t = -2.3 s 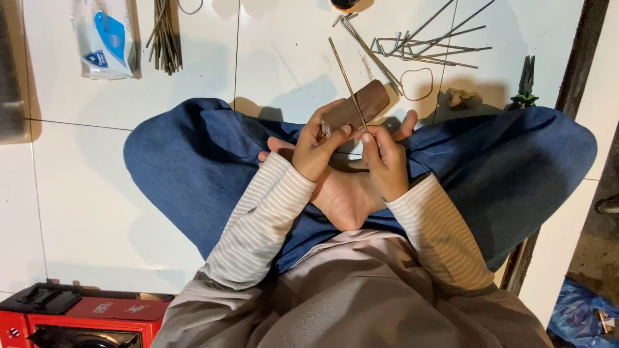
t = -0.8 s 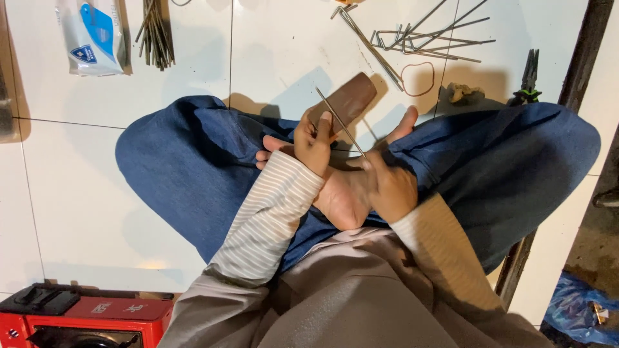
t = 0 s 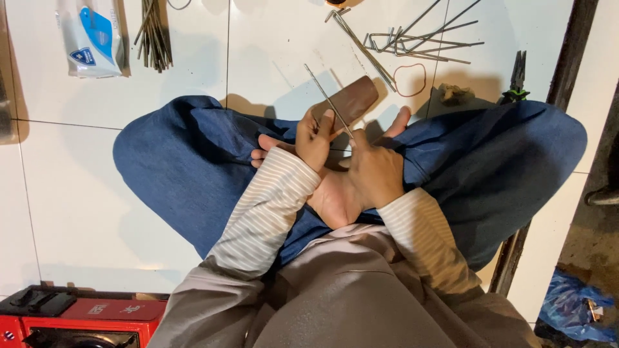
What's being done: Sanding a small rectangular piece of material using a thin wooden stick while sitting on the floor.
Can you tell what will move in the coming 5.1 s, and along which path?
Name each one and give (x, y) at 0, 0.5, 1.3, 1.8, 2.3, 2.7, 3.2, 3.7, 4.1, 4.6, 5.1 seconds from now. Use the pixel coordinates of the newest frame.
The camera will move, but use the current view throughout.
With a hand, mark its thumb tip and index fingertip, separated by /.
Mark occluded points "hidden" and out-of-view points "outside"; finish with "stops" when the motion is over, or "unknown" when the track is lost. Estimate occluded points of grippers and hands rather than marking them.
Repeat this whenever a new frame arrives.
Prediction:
brown rectangular sandpaper: (348, 102) (349, 106) (349, 103) (350, 101) (350, 103) (353, 100) (346, 94) (341, 89) (347, 100) (344, 101) (350, 106)
thin metal rod: (330, 103) (335, 102) (347, 126) (350, 126) (352, 133) (361, 139) (359, 135) (346, 124) (341, 108) (342, 119) (350, 128)
left hand: (327, 113)/(332, 111) (331, 114)/(337, 108) (330, 112)/(336, 104) (330, 110)/(335, 101) (328, 112)/(333, 103) (339, 108)/(338, 102) (337, 100)/(333, 97) (316, 95)/(324, 87) (330, 107)/(337, 107) (327, 106)/(333, 102) (330, 109)/(335, 99)
right hand: (352, 145)/(354, 145) (359, 147)/(361, 140) (372, 170)/(368, 155) (372, 169)/(369, 155) (376, 175)/(374, 160) (386, 180)/(369, 185) (372, 185)/(377, 162) (367, 165)/(352, 142) (362, 150)/(348, 125) (364, 166)/(348, 137) (369, 174)/(355, 144)

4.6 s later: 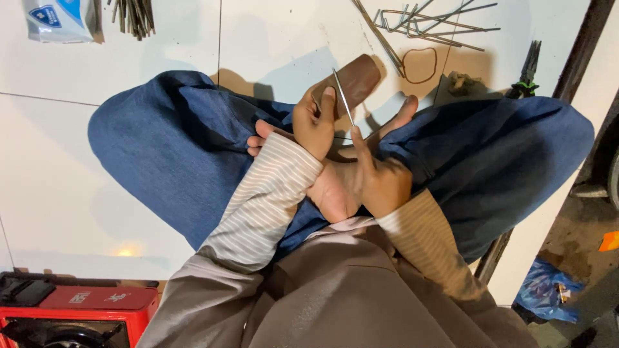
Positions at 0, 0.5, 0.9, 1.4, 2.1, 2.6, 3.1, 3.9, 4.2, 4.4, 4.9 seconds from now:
brown rectangular sandpaper: (348, 85) (353, 91) (350, 90) (353, 92) (353, 94) (355, 91) (353, 90) (360, 97) (354, 96) (358, 99) (350, 88)
thin metal rod: (346, 106) (354, 116) (346, 93) (352, 79) (354, 105) (361, 102) (360, 102) (370, 73) (363, 111) (367, 75) (371, 114)
left hand: (329, 90)/(335, 85) (333, 93)/(338, 82) (330, 93)/(334, 77) (335, 96)/(338, 80) (335, 96)/(340, 79) (335, 96)/(340, 78) (334, 95)/(339, 77) (343, 100)/(350, 86) (336, 97)/(343, 80) (342, 101)/(349, 85) (328, 89)/(337, 74)
right hand: (366, 159)/(351, 127) (371, 167)/(359, 135) (358, 147)/(351, 111) (350, 143)/(358, 98) (359, 166)/(356, 126) (365, 161)/(362, 122) (361, 161)/(359, 123) (371, 136)/(374, 91) (368, 168)/(365, 129) (373, 134)/(371, 94) (388, 164)/(383, 137)

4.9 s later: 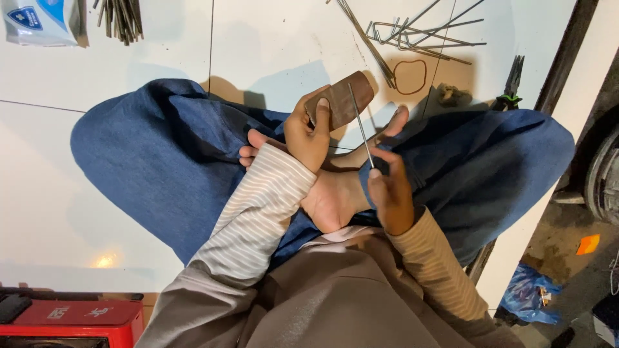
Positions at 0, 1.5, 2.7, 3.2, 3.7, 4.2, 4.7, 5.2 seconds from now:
brown rectangular sandpaper: (341, 101) (353, 110) (341, 98) (340, 98) (337, 99) (342, 109) (343, 92) (342, 88)
thin metal rod: (361, 126) (368, 120) (360, 110) (358, 118) (352, 105) (352, 88) (373, 119) (356, 115)
left hand: (320, 101)/(328, 87) (331, 113)/(340, 100) (320, 103)/(325, 87) (320, 103)/(323, 86) (319, 103)/(323, 87) (327, 109)/(334, 95) (317, 96)/(323, 83) (321, 95)/(324, 83)
right hand: (378, 175)/(372, 148) (386, 167)/(377, 168) (378, 159)/(369, 131) (379, 169)/(364, 138) (372, 158)/(357, 127) (365, 137)/(360, 109) (385, 167)/(371, 139) (390, 182)/(364, 163)

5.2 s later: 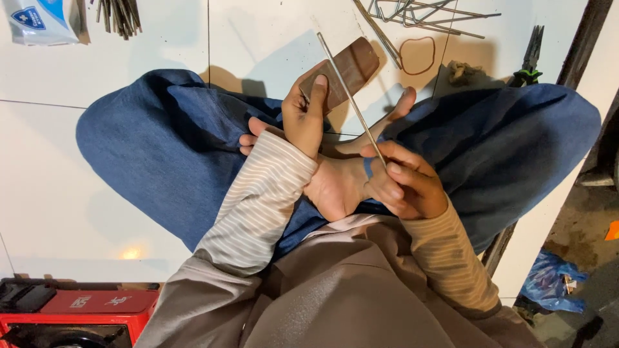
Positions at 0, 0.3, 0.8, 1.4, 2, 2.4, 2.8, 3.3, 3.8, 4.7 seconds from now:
brown rectangular sandpaper: (341, 73) (342, 74) (315, 57) (335, 78) (338, 79) (336, 75) (326, 73) stops
thin metal rod: (352, 101) (345, 106) (467, 29) outside stops
thin metal rod: hidden hidden hidden hidden (375, 15) (364, 14) (363, 72) (349, 31) (367, 34) (368, 34)
crumpled stained wipe: (465, 74) (465, 74) (465, 74) (465, 74) (465, 74) (465, 74) (463, 74) (461, 74) (362, 74) (350, 73)
left hand: (321, 82)/(324, 68) (322, 83)/(323, 68) (300, 79)/(298, 58) (326, 91)/(325, 75) (334, 96)/(321, 70) (332, 88)/(316, 58) (315, 76)/(333, 101) (329, 87)/(341, 100) (345, 91)/(351, 107) (353, 93)/(348, 108)
right hand: (393, 170)/(365, 151) (397, 174)/(368, 159) (464, 59)/(455, 61) (399, 37)/(401, 38) (392, 48)/(387, 48) (388, 49)/(387, 52) (408, 58)/(405, 57) (466, 80)/(466, 71) (372, 82)/(374, 74) (357, 62)/(345, 76)

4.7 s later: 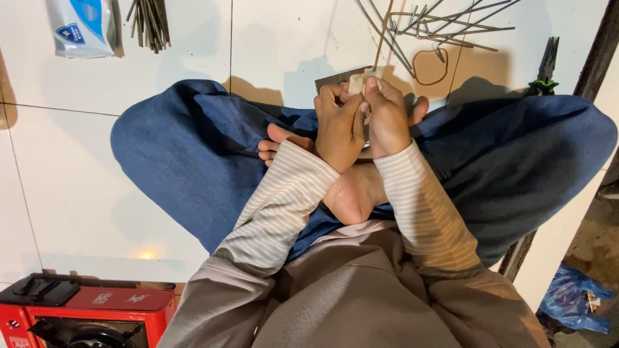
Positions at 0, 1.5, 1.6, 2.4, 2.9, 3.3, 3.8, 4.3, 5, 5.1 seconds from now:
thin metal rod: (382, 43) (381, 44) (383, 44) (385, 58) (382, 64) (386, 66) (384, 67) (390, 67) stops
crumpled stained wipe: (364, 82) (364, 73) (365, 73) (403, 85) (401, 98) (399, 98) (385, 96) (387, 97) (393, 95) (395, 94)
left hand: (366, 101)/(362, 115) (363, 110)/(365, 118) (363, 110)/(366, 119) (351, 125)/(354, 136) (353, 135)/(353, 147) (353, 137)/(354, 151) (340, 131)/(346, 150) (339, 132)/(340, 150) (340, 128)/(342, 148) (347, 129)/(357, 141)
right hand: (371, 71)/(358, 84) (383, 62)/(357, 72) (384, 62)/(359, 69) (375, 83)/(377, 79) (366, 94)/(377, 93) (367, 95)/(381, 98) (378, 79)/(377, 81) (390, 74)/(385, 84) (389, 75)/(389, 77) (391, 74)/(389, 76)

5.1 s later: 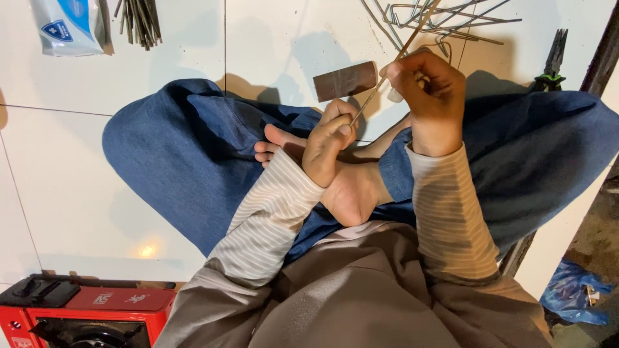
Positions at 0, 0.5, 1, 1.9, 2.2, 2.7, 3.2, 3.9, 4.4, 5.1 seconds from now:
brown rectangular sandpaper: (345, 81) (345, 81) (345, 81) (345, 81) (345, 81) (345, 81) (345, 81) (345, 81) (345, 81) (359, 78)
thin metal rod: (396, 61) (392, 63) (412, 78) (397, 94) (404, 86) (393, 91) (385, 93) (365, 79) (418, 71) (385, 41)
crumpled stained wipe: (398, 93) (426, 50) (456, 26) (430, 51) (450, 39) (421, 43) (433, 41) (489, 60) (479, 55) (479, 55)
left hand: (347, 129)/(358, 140) (346, 129)/(349, 142) (358, 147)/(360, 137) (352, 164)/(351, 152) (346, 144)/(333, 162) (358, 164)/(363, 162) (320, 153)/(312, 174) (307, 150)/(300, 167) (372, 141)/(378, 123) (340, 87)/(354, 70)
right hand: (393, 72)/(391, 74) (460, 44)/(435, 27) (471, 23)/(452, 30) (441, 42)/(429, 44) (455, 38)/(450, 28) (427, 43)/(421, 31) (435, 41)/(427, 28) (470, 57)/(470, 59) (387, 111)/(388, 114) (405, 92)/(405, 86)

